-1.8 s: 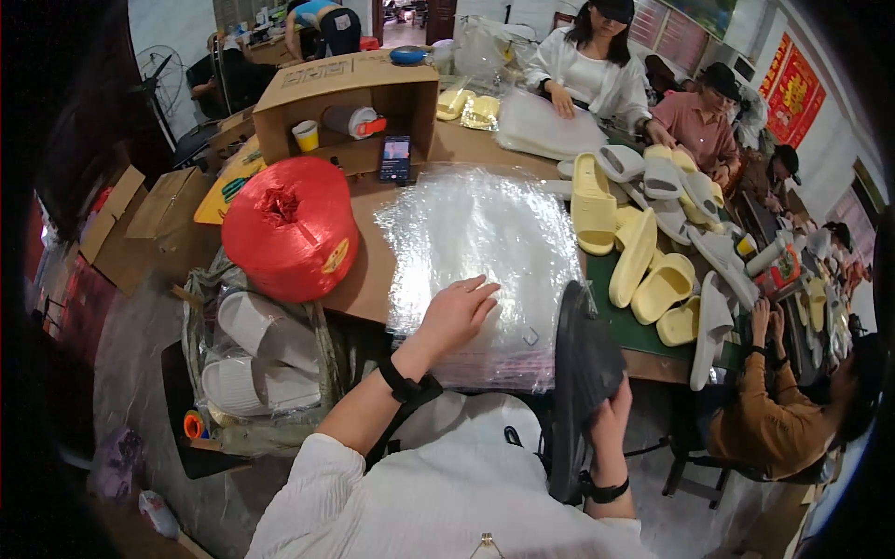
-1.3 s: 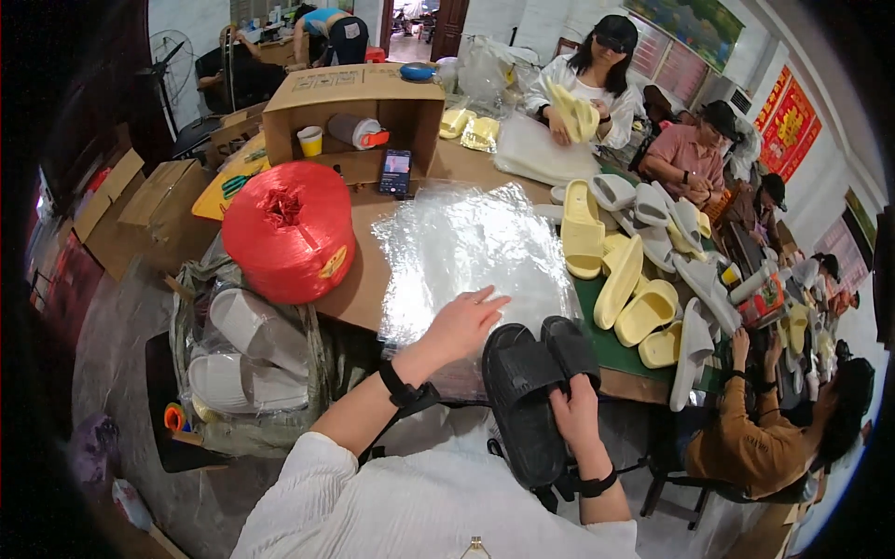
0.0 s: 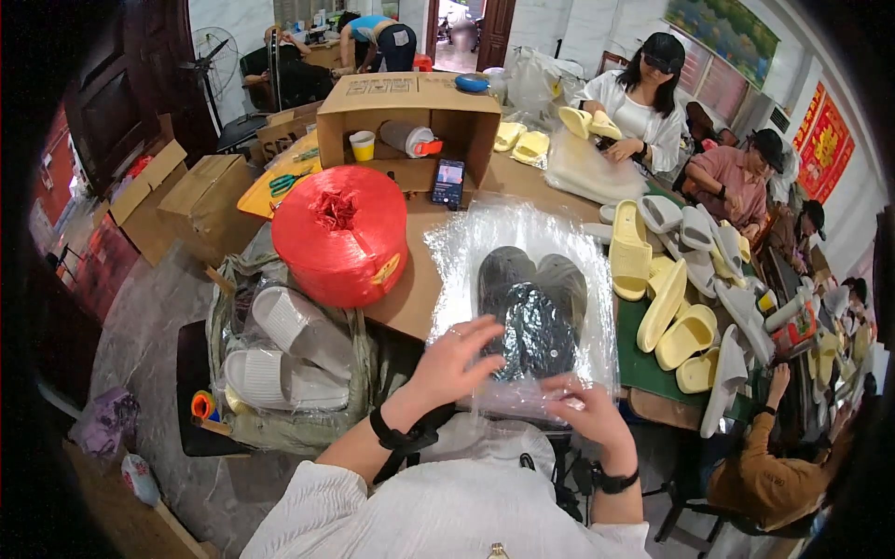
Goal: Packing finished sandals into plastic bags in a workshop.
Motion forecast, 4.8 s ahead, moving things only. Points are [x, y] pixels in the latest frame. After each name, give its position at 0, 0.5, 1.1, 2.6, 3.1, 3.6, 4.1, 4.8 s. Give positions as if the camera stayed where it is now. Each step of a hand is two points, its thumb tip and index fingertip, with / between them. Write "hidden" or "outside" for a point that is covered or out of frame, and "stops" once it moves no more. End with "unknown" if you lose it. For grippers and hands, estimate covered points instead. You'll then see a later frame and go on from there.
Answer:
pair of black sandals: [531, 313] [533, 316] [529, 318] [533, 321] [536, 308] [562, 301] [499, 320] [235, 356]
clear plastic bag: [531, 310] [535, 320] [529, 326] [531, 315] [533, 308] [563, 308] [503, 318] [238, 355]
left hand: [499, 366]/[497, 329] [478, 374]/[466, 324] [435, 379]/[465, 350] [486, 344]/[469, 319] [513, 347]/[499, 321] [518, 373]/[508, 342] [456, 388]/[465, 361] [255, 387]/[249, 374]
right hand: [554, 399]/[554, 383] [597, 391]/[607, 375] [603, 405]/[619, 368] [577, 370]/[584, 379] [579, 371]/[586, 380] [589, 375]/[608, 350] [557, 384]/[576, 352] [542, 372]/[540, 358]

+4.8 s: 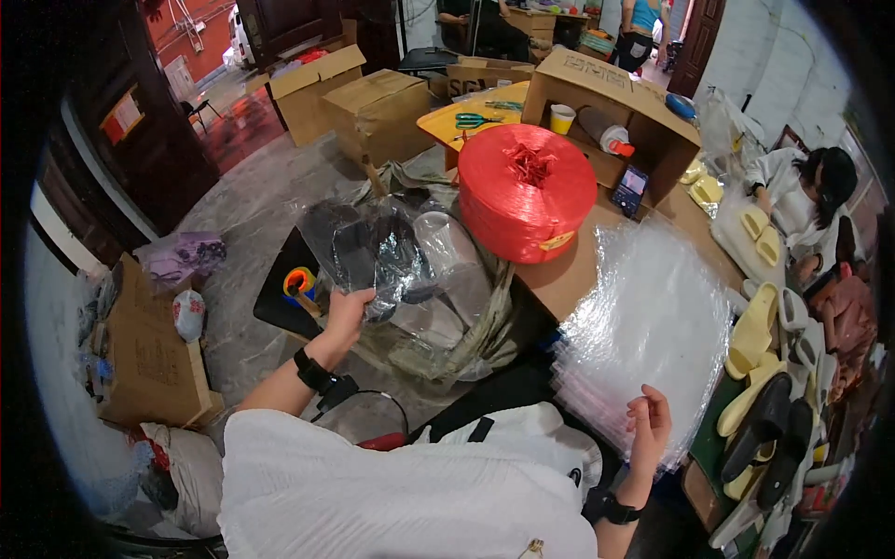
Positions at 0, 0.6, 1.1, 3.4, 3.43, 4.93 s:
pair of black sandals: [366, 252] [416, 259] [421, 274] [431, 318] [430, 322] hidden
clear plastic bag: [369, 252] [418, 263] [426, 278] [432, 313] [431, 316] hidden
green woven sack: [420, 286] [420, 286] [420, 292] [428, 285] [427, 286] [440, 289]
left hand: [371, 288]/[369, 274] [416, 309]/[424, 313] [405, 358]/[398, 329] [426, 351]/[447, 291] [425, 352]/[446, 292] [441, 319]/[439, 308]
right hand: [641, 402]/[644, 388] [581, 392]/[586, 375] [466, 375]/[463, 365] [441, 390]/[443, 375] [440, 391]/[441, 375] [454, 405]/[454, 371]

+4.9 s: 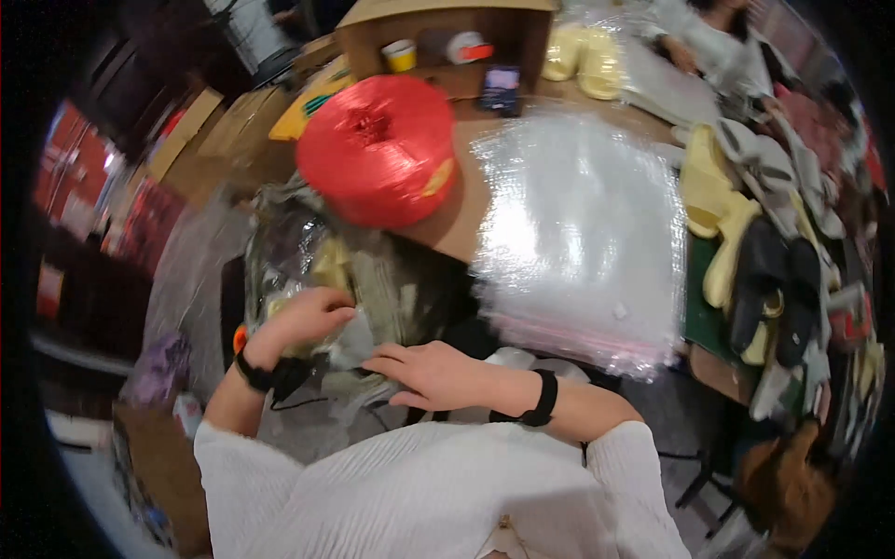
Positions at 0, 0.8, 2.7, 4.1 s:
pair of black sandals: [773, 293] [777, 297] [758, 269] [617, 240]
green woven sack: [333, 293] [309, 298] stops
left hand: [354, 318]/[352, 306] [692, 253]/[698, 228] unknown
right hand: [398, 400]/[381, 368] [766, 294]/[787, 288] [762, 274]/[775, 267] [617, 236]/[636, 239]

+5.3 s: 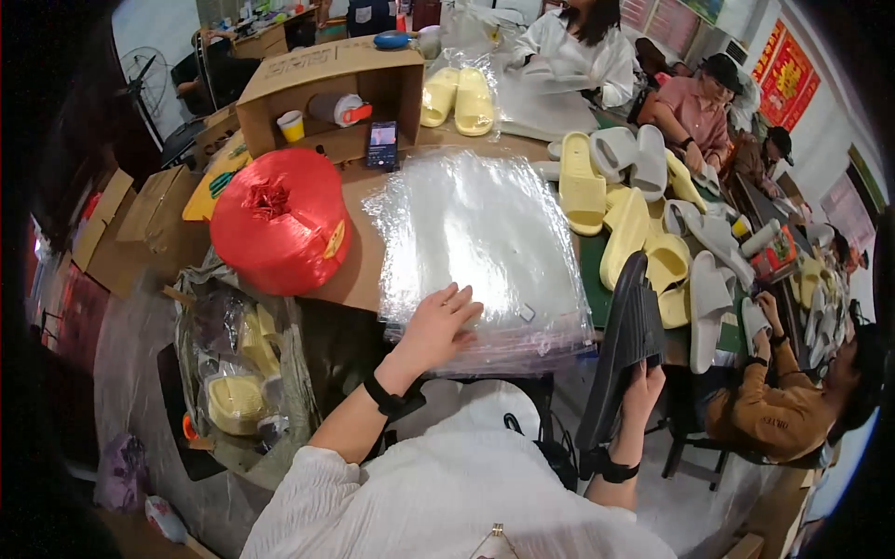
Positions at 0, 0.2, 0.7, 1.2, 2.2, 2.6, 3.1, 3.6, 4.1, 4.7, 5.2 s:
pair of black sandals: [624, 342] [615, 348] [610, 350] [607, 350] [550, 362] [523, 320] [494, 239] [474, 253] [478, 251] [484, 265] [484, 265]
clear plastic bag: [485, 259] [486, 261] [483, 261] [481, 262] [479, 250] [489, 239] [481, 240] [470, 248] [475, 251] [484, 264] [484, 270]
left hand: [472, 337]/[481, 306] [477, 311]/[480, 301] [490, 329]/[490, 305] [483, 321]/[481, 295] [497, 289]/[496, 287] [518, 302]/[522, 293] [511, 313]/[526, 297] [502, 314]/[518, 298] [481, 340]/[464, 294] [418, 321]/[415, 281] [388, 327]/[405, 285]
right hand: [636, 357]/[634, 349] [633, 359]/[629, 352] [625, 359]/[623, 353] [623, 359]/[622, 350] [560, 366]/[571, 359] [527, 318]/[545, 320] [498, 243]/[515, 256] [478, 261]/[493, 271] [486, 276]/[501, 248] [559, 320]/[565, 311] [565, 336]/[568, 304]

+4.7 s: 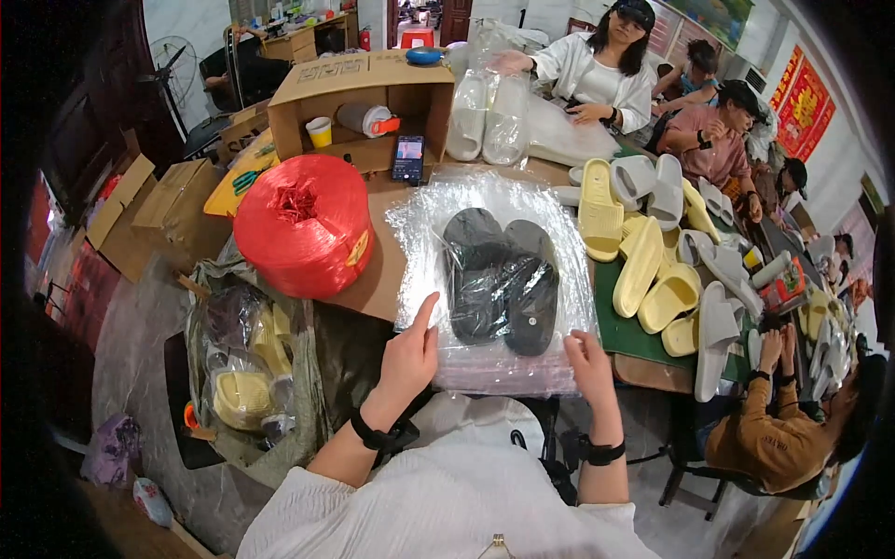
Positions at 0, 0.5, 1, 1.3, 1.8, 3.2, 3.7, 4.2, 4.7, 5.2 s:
pair of black sandals: [502, 281] [502, 281] [496, 287] [498, 286] [499, 287] [492, 307] [519, 285] [494, 281] [226, 251] [247, 402]
clear plastic bag: [501, 282] [503, 288] [498, 290] [499, 289] [500, 290] [497, 299] [519, 292] [493, 286] [228, 263] [246, 403]
left hand: [433, 333]/[433, 294] [403, 337]/[422, 297] [410, 338]/[421, 324] [437, 394]/[435, 331] [456, 381]/[458, 374] [443, 331]/[435, 328] [447, 337]/[459, 325] [474, 369]/[479, 337] [282, 332]/[275, 315] [299, 420]/[316, 418]
right hand: [569, 342]/[576, 333] [574, 357]/[580, 327] [559, 356]/[558, 348] [568, 336]/[570, 341] [575, 334]/[579, 330] [546, 347]/[549, 342] [569, 358]/[573, 339] [549, 355]/[568, 357] [527, 361]/[537, 359] [534, 346]/[540, 352]

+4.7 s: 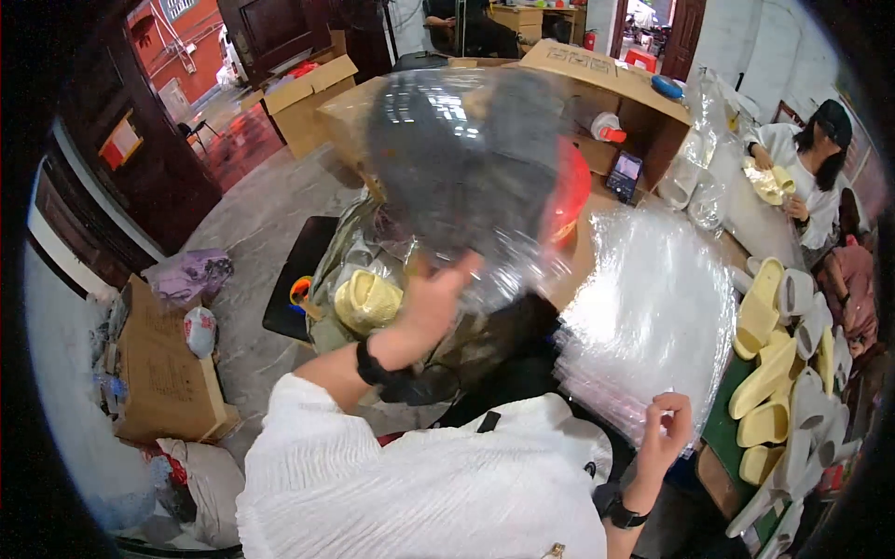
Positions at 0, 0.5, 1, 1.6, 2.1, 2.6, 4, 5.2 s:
pair of black sandals: [464, 168] [384, 306] [425, 302] stops
clear plastic bag: [464, 179] [384, 306] [425, 302] stops
yellow sandal: [762, 375] [762, 375] [762, 375] [762, 375] [791, 383] [731, 324] [691, 339] [684, 335]
yellow sandal: [758, 307] [758, 307] [758, 307] [758, 307] [758, 307] [802, 337] [724, 309] [729, 315]
green woven sack: [385, 307] [385, 307] [415, 278] [446, 303] [446, 303] hidden [411, 297] [408, 282]
left hand: [466, 265]/[464, 248] [411, 348]/[427, 355] [408, 363]/[419, 371] [440, 321]/[427, 310] [679, 473]/[710, 441] [768, 64]/[756, 25] [361, 384]/[352, 346] [435, 346]/[443, 350]
right hand: [650, 406]/[657, 409] [659, 396]/[660, 405] [655, 395]/[658, 404] [704, 397]/[721, 402] [753, 400]/[764, 398] [781, 405]/[791, 393] [714, 342]/[715, 342] [717, 345]/[720, 343]

